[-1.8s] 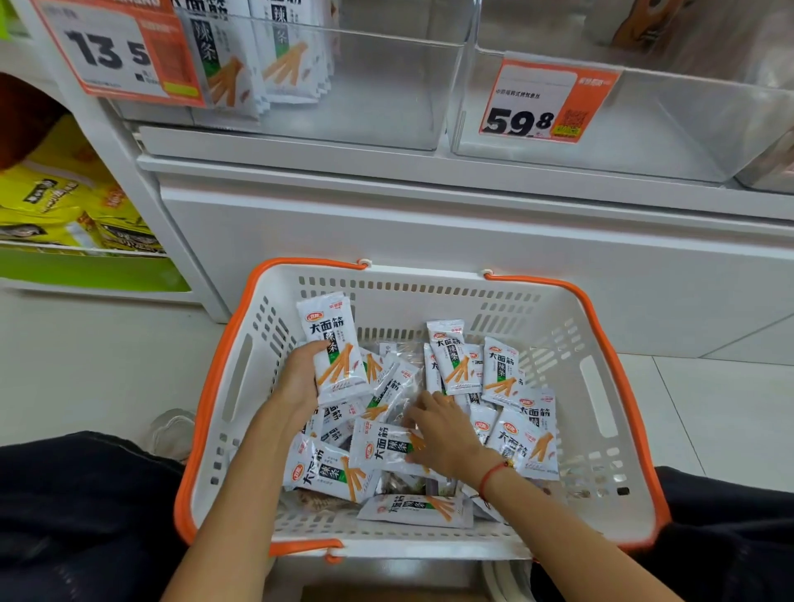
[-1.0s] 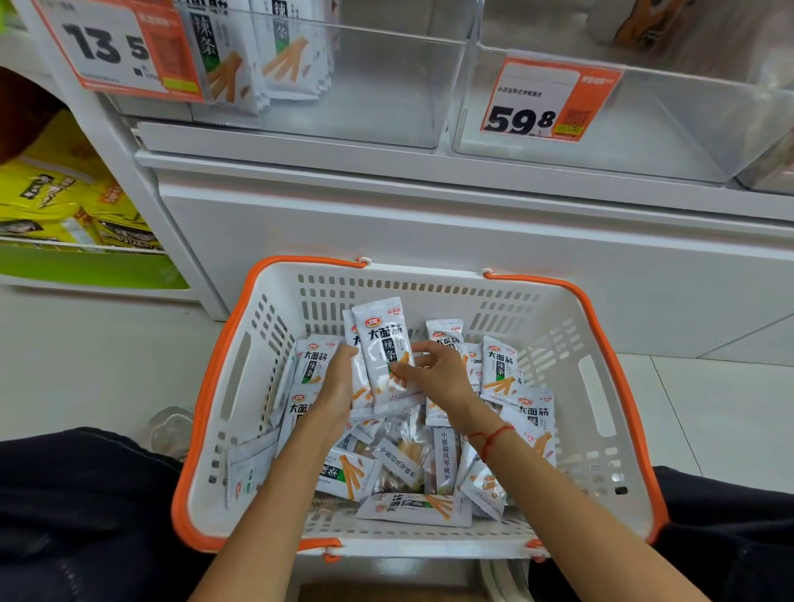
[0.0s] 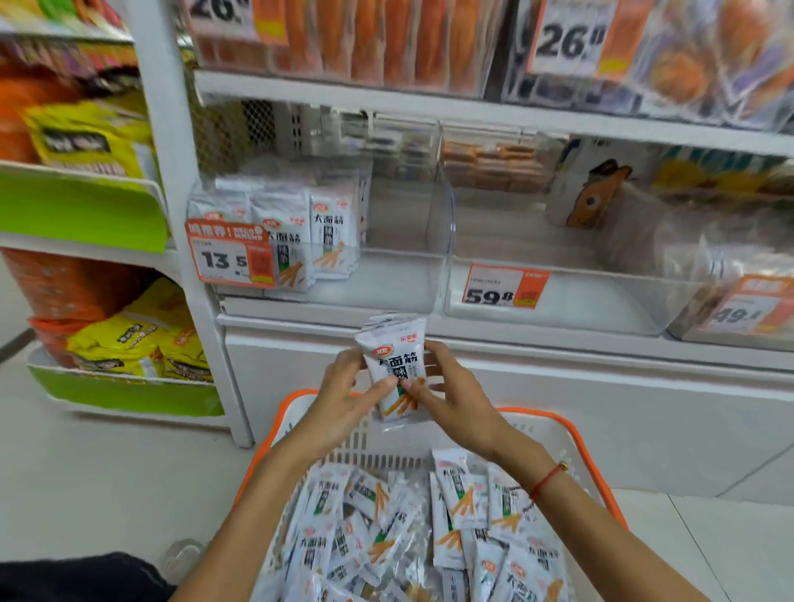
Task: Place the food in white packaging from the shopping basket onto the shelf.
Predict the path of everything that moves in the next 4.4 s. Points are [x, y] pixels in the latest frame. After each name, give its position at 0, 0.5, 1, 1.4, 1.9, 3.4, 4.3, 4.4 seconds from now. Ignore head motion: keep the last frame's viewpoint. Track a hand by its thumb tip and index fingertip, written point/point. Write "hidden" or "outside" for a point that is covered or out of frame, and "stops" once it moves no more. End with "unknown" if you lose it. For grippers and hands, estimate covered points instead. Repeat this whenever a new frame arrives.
stack of white snack packets: [397, 369] [351, 216] [343, 224] [337, 245] [333, 254] [326, 241] stops
left hand: [394, 376]/[392, 350] [355, 224]/[340, 181] [340, 206]/[329, 152] [322, 218]/[333, 178] [329, 209]/[318, 186] [341, 275]/[348, 267] [312, 545]/[308, 537] [318, 555]/[304, 536]
right hand: [401, 377]/[406, 344] [370, 224]/[372, 182] [348, 234]/[355, 204] [335, 253]/[344, 243] [328, 264]/[338, 256] [393, 301]/[389, 304] [385, 493]/[400, 470] [381, 482]/[402, 465]

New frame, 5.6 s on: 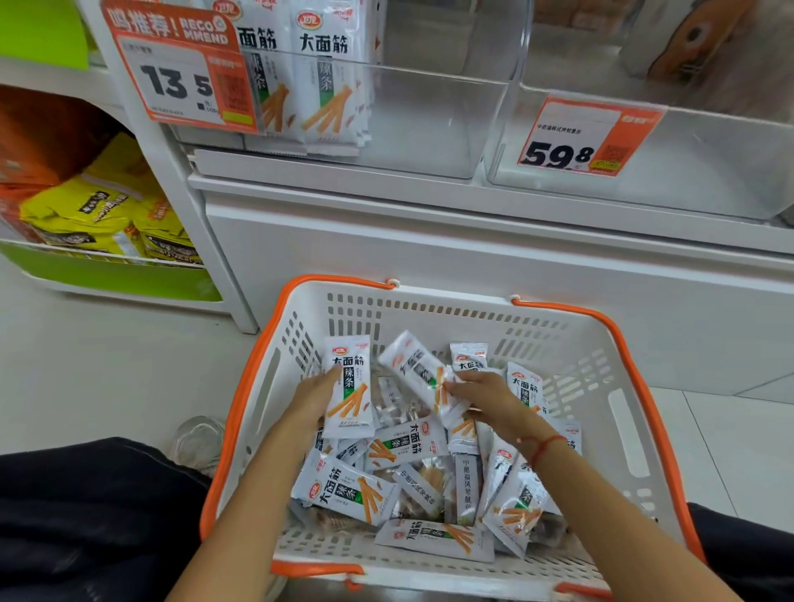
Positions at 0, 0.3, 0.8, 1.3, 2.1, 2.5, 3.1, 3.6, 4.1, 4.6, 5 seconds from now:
stack of white snack packets: [349, 385] [369, 382] [363, 368] [349, 361] [417, 401] [414, 336] [404, 57] outside [334, 68] [332, 90] [328, 80]
white snack packet: [422, 375] [398, 367] hidden hidden hidden hidden hidden hidden hidden hidden hidden
white snack packet: [404, 444] [404, 444] [404, 444] [412, 427] [419, 400] hidden hidden hidden hidden hidden hidden
left hand: [341, 370]/[351, 380] [362, 367]/[376, 365] [363, 362]/[369, 358] [349, 364]/[357, 357] [403, 373]/[418, 364] [408, 320]/[401, 294] [397, 79]/[396, 32] outside outside [313, 12]/outside outside
right hand: [443, 386]/[439, 389] [415, 385]/[408, 384] [390, 379]/[394, 377] [434, 431]/[420, 408] [412, 377]/[431, 335] [410, 309]/[438, 309] [413, 96]/[414, 34] outside [349, 70]/[359, 70] [347, 71]/[356, 51] [335, 50]/[355, 32]

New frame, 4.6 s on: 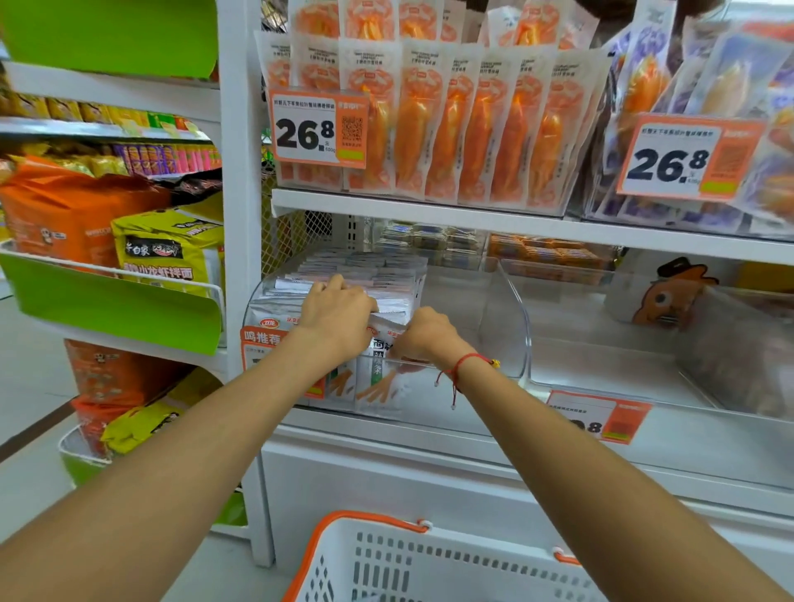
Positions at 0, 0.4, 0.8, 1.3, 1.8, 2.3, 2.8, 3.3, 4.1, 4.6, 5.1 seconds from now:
left hand: [375, 322]/[380, 300] [376, 303]/[379, 296] [376, 316]/[381, 274] [422, 417]/[432, 392] outside outside outside outside outside outside outside
right hand: [395, 351]/[403, 340] [388, 340]/[402, 324] [398, 335]/[414, 320] [486, 432]/[477, 429] outside outside outside outside outside outside outside

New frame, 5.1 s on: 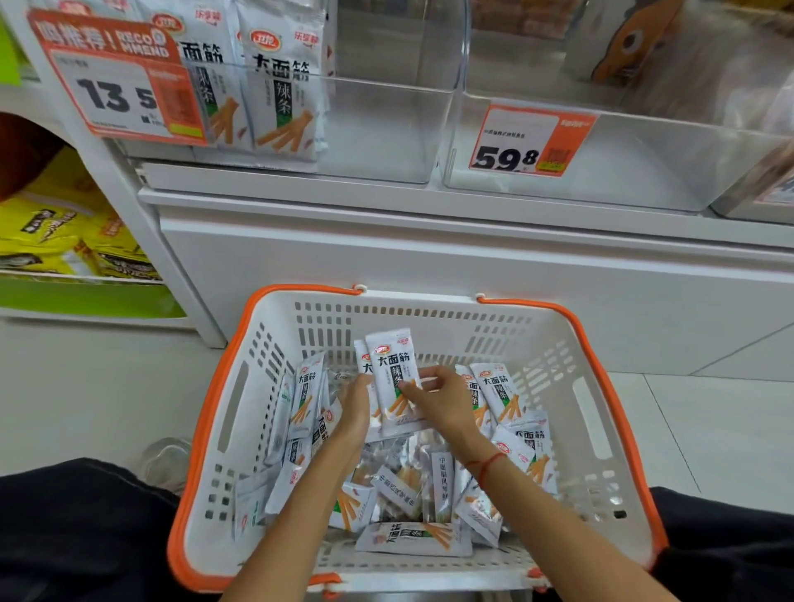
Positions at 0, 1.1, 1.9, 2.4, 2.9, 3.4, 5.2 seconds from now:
stack of white snack packets: [388, 384] [393, 397] [394, 361] [400, 220] outside outside [360, 31]
white snack packet: [490, 496] [449, 424] [394, 361] hidden hidden hidden hidden
left hand: [372, 374]/[380, 384] [394, 387]/[395, 396] [392, 352]/[396, 348] [406, 257]/[388, 188] outside outside outside
right hand: [399, 381]/[410, 379] [458, 393]/[449, 375] [398, 372]/[405, 357] [411, 247]/[420, 192] [360, 1]/outside [383, 30]/outside [357, 75]/[359, 66]

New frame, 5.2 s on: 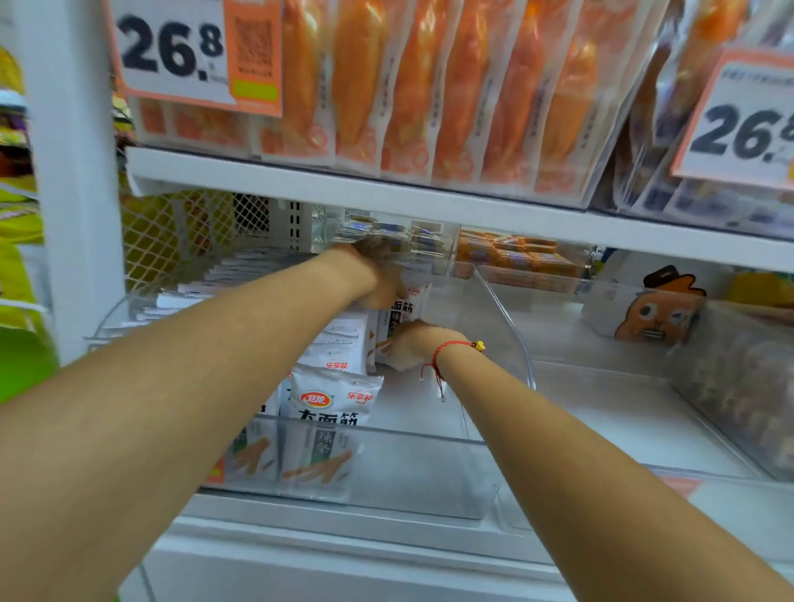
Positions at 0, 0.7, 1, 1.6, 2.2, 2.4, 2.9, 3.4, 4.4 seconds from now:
stack of white snack packets: [402, 320] [393, 312] stops
left hand: [381, 286]/[405, 291] [472, 385]/[478, 369] outside outside outside outside outside outside outside
right hand: [396, 355]/[397, 340] [495, 482]/[472, 478] outside outside outside outside outside outside outside

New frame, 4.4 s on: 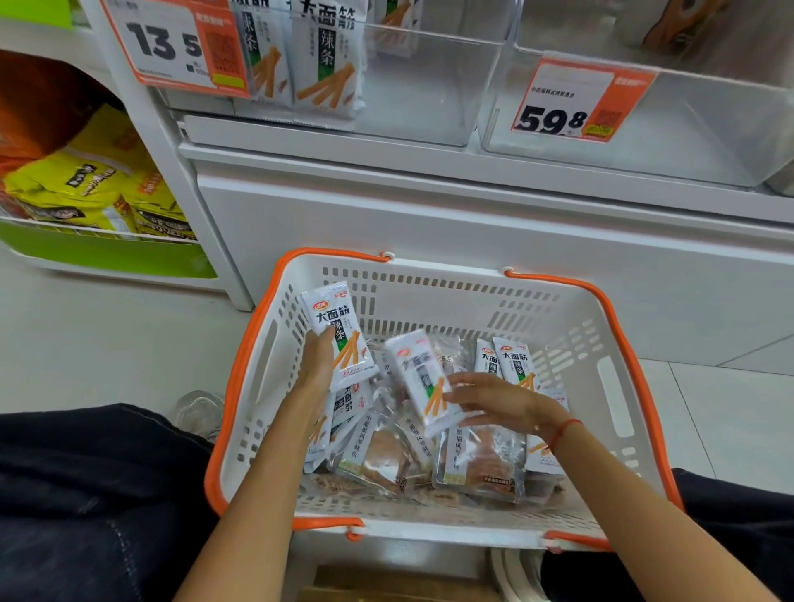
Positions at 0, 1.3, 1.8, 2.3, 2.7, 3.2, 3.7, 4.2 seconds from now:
stack of white snack packets: [339, 333] [418, 227] outside outside outside outside outside outside
white snack packet: [424, 380] [433, 208] hidden hidden hidden hidden hidden hidden
left hand: [331, 328]/[339, 326] [408, 245]/[428, 234] [456, 14]/outside outside outside outside outside outside
right hand: [444, 397]/[435, 389] [427, 249]/[409, 226] [449, 19]/outside outside [403, 5]/outside [400, 17]/[421, 9] [408, 15]/outside [393, 44]/[395, 40]

